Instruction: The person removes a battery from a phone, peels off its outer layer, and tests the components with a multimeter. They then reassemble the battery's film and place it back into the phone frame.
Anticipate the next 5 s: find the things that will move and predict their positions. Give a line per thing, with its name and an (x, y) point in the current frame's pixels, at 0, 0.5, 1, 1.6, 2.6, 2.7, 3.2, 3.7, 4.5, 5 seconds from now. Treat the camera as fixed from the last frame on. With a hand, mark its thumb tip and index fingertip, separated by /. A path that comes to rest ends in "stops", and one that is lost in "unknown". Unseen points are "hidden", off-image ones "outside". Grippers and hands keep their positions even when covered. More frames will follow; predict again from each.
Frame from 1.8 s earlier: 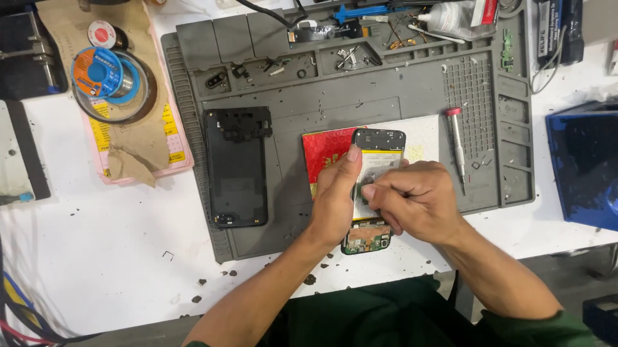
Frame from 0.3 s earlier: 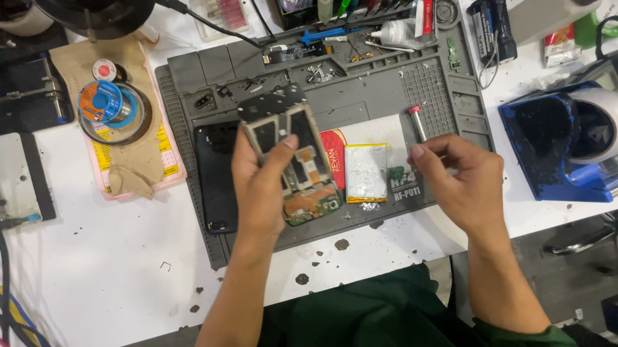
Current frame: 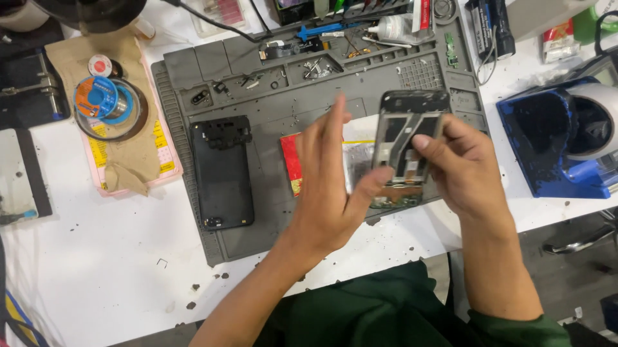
opened phone frame: (406, 149) (442, 136) (342, 136) stops
silver phone battery with yellow edges: (357, 164) (330, 141) (321, 131) (358, 155) (358, 164) (358, 159) (358, 164) (380, 183) (344, 192) (331, 224)
left hand: (386, 172)/(338, 99) (296, 147)/(302, 156) (280, 139)/(294, 127) (323, 154)/(326, 143) (328, 168)/(333, 156) (332, 166)/(327, 152) (333, 168)/(331, 160) (339, 172)/(335, 130) (304, 138)/(320, 151) (326, 193)/(324, 190)
right hand: (411, 134)/(411, 123) (433, 116)/(417, 97) (388, 83)/(364, 71) (351, 163)/(340, 139) (341, 154)/(336, 140) (338, 152)/(333, 136) (339, 158)/(338, 143) (362, 176)/(348, 161) (331, 186)/(331, 169) (324, 209)/(327, 199)

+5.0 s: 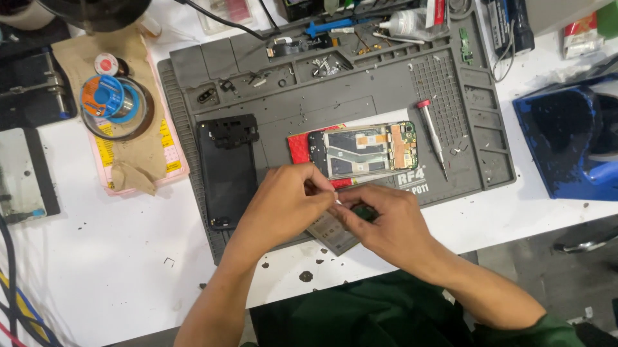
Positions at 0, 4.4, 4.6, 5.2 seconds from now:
red-tipped multimeter probe: hidden outside outside (328, 341)
black-tipped multimeter probe: hidden outside outside (371, 346)
left hand: (335, 195)/(333, 192) outside unknown
right hand: (333, 211)/(336, 201) (459, 218)/(500, 203) (482, 213)/(489, 202) (485, 219)/(497, 202)

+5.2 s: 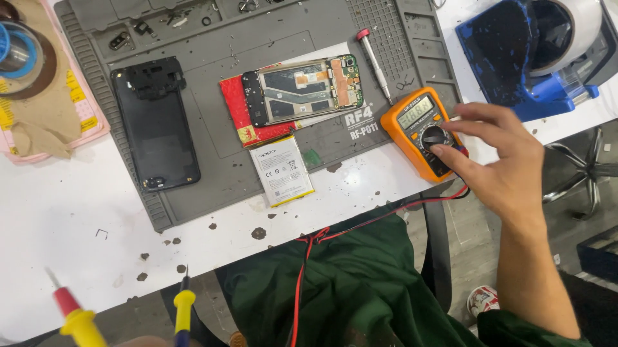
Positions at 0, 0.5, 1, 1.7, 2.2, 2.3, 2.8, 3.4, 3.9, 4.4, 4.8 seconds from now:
red-tipped multimeter probe: (270, 280) (301, 262) (198, 221) (257, 203) (258, 187) stops
black-tipped multimeter probe: (316, 279) (372, 265) (335, 177) (333, 169) (336, 172) (335, 172) (336, 171) (337, 173) (338, 173) (346, 180) (368, 145)
right hand: (435, 146)/(446, 125) (349, 259)/(347, 249) (330, 143)/(294, 133) (329, 138)/(299, 126) (331, 136)/(303, 127) (329, 136)/(303, 127) (329, 135)/(302, 126) (332, 137)/(303, 126) (330, 139)/(303, 127) (336, 135)/(319, 127) (320, 133)/(319, 130)

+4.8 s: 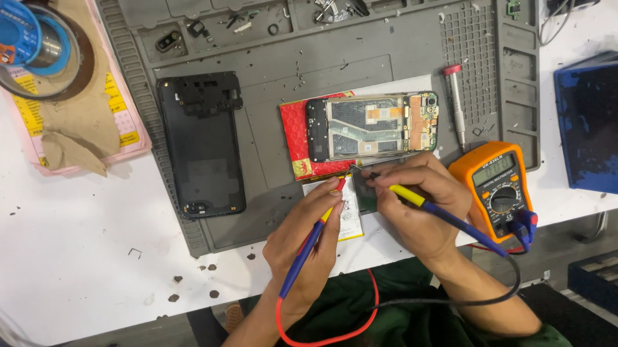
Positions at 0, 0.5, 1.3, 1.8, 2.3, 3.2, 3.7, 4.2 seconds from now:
orange multimeter: (493, 191) (493, 191) (493, 191) (493, 191) (493, 191) (493, 191) (500, 185) (485, 154)
red-tipped multimeter probe: (309, 244) (308, 245) (310, 245) (310, 245) (346, 281) (401, 322) hidden hidden
black-tipped multimeter probe: (436, 211) (428, 220) (413, 228) (413, 229) (453, 278) (412, 340) hidden hidden
left hand: (340, 206)/(340, 197) (339, 207)/(338, 197) (342, 206)/(340, 197) (341, 206)/(340, 196) (358, 255)/(371, 255) (419, 345)/(433, 335) (472, 215)/(502, 216) (488, 187)/(507, 193)
right hand: (378, 180)/(380, 181) (370, 184)/(376, 185) (361, 199)/(367, 191) (362, 194)/(367, 191) (441, 211)/(435, 225) outside/(428, 253) unknown

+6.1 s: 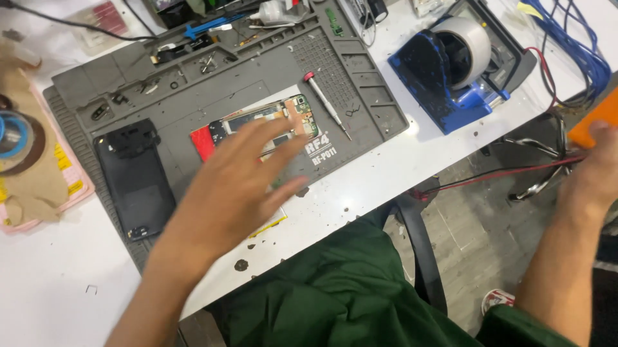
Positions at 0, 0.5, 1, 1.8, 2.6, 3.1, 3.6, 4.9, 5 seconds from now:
silver phone battery with yellow edges: (270, 222) (270, 222) (256, 203) (269, 167) (257, 159) (262, 152) (262, 150) (271, 156) (273, 153)
left hand: (308, 187)/(309, 142) (129, 169)/(132, 170) (274, 230)/(231, 182) (235, 157)/(244, 155) (220, 155)/(225, 136) (218, 160)/(221, 138) (219, 151)/(216, 147) outside/(56, 219) outside

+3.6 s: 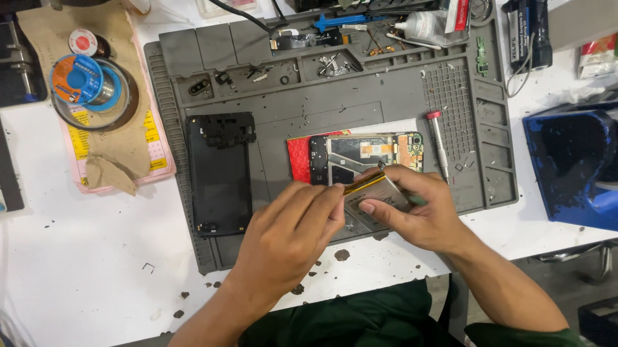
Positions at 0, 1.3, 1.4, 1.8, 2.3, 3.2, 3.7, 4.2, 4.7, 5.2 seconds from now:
left hand: (336, 193)/(337, 191) (104, 256)/(175, 254) outside/(57, 261) (359, 212)/(350, 193) (354, 215)/(358, 198) (352, 192)/(347, 181) (357, 189)/(351, 192) (363, 194)/(358, 193) (366, 189)/(361, 191) (360, 199)/(357, 182)
right hand: (362, 208)/(359, 180) (370, 204)/(364, 179) (373, 200)/(370, 176) (377, 200)/(377, 181) (379, 210)/(370, 191) (362, 212)/(355, 182) (364, 210)/(354, 180) (361, 215)/(356, 181) (365, 211)/(361, 178) (363, 218)/(356, 188)

